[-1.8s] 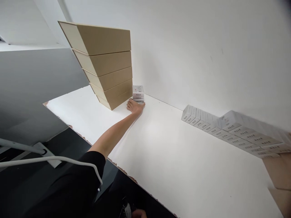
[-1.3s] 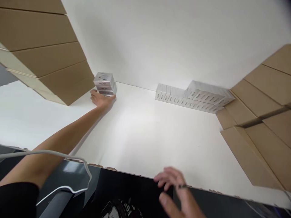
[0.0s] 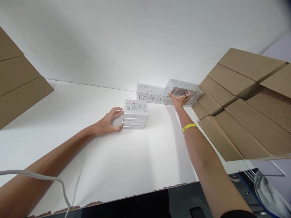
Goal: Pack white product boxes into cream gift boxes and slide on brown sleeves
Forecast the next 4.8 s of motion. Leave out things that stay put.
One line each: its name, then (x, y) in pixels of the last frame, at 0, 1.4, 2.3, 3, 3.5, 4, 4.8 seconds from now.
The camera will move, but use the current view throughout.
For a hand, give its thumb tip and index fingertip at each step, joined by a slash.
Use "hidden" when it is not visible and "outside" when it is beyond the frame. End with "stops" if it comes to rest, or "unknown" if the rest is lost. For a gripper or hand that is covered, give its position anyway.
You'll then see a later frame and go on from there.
white product box: (135, 119) (140, 123) stops
white product box: (135, 123) (139, 127) stops
stack of four white product boxes: (178, 89) (178, 119) (173, 131) (163, 162) (157, 166) (157, 165) (139, 172)
left hand: (123, 128)/(123, 110) (115, 112)/(110, 109) (118, 115)/(114, 110) (143, 196)/(155, 141) (143, 196)/(151, 147) (143, 193)/(151, 147) (118, 204)/(135, 148)
right hand: (176, 91)/(184, 90) (179, 123)/(182, 104) (172, 145)/(183, 128) (163, 186)/(170, 155) (161, 197)/(164, 157) (160, 196)/(165, 156) (163, 208)/(170, 152)

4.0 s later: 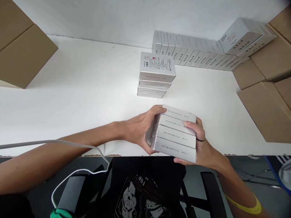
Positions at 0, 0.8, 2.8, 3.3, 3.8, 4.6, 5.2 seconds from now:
stack of four white product boxes: (175, 133) (152, 136) (59, 43) stops
tan gift box with hinged lid: hidden hidden hidden outside (228, 124) (210, 123) (210, 118)
left hand: (156, 154)/(170, 112) (131, 160)/(149, 111) unknown
right hand: (173, 159)/(186, 124) (176, 169)/(194, 120) unknown

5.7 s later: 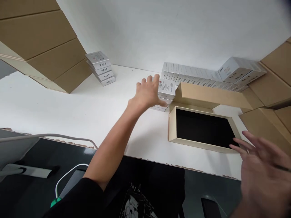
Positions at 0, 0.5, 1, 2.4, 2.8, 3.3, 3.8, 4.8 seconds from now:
white product box: (166, 88) (162, 90) (149, 96) (189, 132) (189, 132) hidden hidden hidden
white product box: (166, 99) (166, 99) (166, 99) (166, 99) (136, 99) (207, 123) (197, 132) (172, 132)
white product box: (163, 106) (163, 106) (163, 106) (163, 106) (163, 106) (163, 106) (163, 106) (141, 110)
tan gift box with hinged lid: (205, 127) (205, 127) (205, 128) (207, 131) (204, 128) (206, 129) (203, 129) (188, 129)
left hand: (164, 106)/(161, 83) (158, 105)/(160, 79) (143, 112)/(144, 86) (210, 117)/(198, 114) (139, 111)/(129, 94) (208, 137)/(210, 118) (188, 144)/(202, 131) (140, 121)/(129, 99)
right hand: (231, 152)/(250, 139) (200, 145)/(212, 139) (201, 145)/(212, 140) (201, 145)/(211, 141) (202, 146)/(211, 141) (202, 145)/(212, 141) (199, 149)/(213, 140) (194, 157)/(219, 144)

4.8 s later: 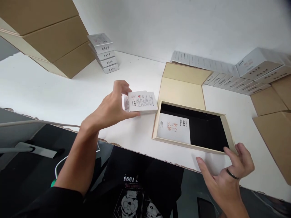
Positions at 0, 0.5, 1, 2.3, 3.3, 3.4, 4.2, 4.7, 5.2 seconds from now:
white product box: (174, 128) (174, 128) (174, 128) (174, 128) (174, 128) (173, 125) (171, 126) stops
white product box: (143, 102) (185, 120) (206, 135) (205, 137) hidden hidden hidden hidden hidden
white product box: (128, 102) (128, 102) (128, 102) (125, 112) (213, 134) (213, 134) (205, 135) stops
left hand: (140, 113)/(129, 87) (181, 138)/(185, 110) (209, 166)/(201, 133) (127, 126)/(123, 105) (192, 150)/(201, 122) (187, 146)/(190, 123) (180, 139)/(194, 115) (183, 144)/(190, 123) (183, 142)/(187, 132)
right hand: (195, 156)/(228, 147) (194, 157)/(223, 148) (209, 162)/(251, 161) (199, 159)/(222, 151) (213, 163)/(240, 158) (229, 174)/(253, 162) (191, 148)/(193, 132) (193, 150)/(200, 141) (192, 150)/(199, 147)

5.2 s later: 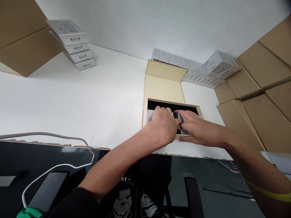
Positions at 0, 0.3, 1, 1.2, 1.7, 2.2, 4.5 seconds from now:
left hand: (170, 135)/(172, 125) (170, 140)/(174, 125) (167, 180)/(173, 183) (162, 181)/(166, 184) (150, 165)/(145, 158) (158, 149)/(143, 133) (142, 137)/(145, 133)
right hand: (177, 140)/(183, 136) (186, 144)/(182, 134) (173, 80)/(174, 69) (171, 79)/(174, 69) (175, 72)/(177, 71) (189, 162)/(202, 155) (180, 145)/(213, 136)

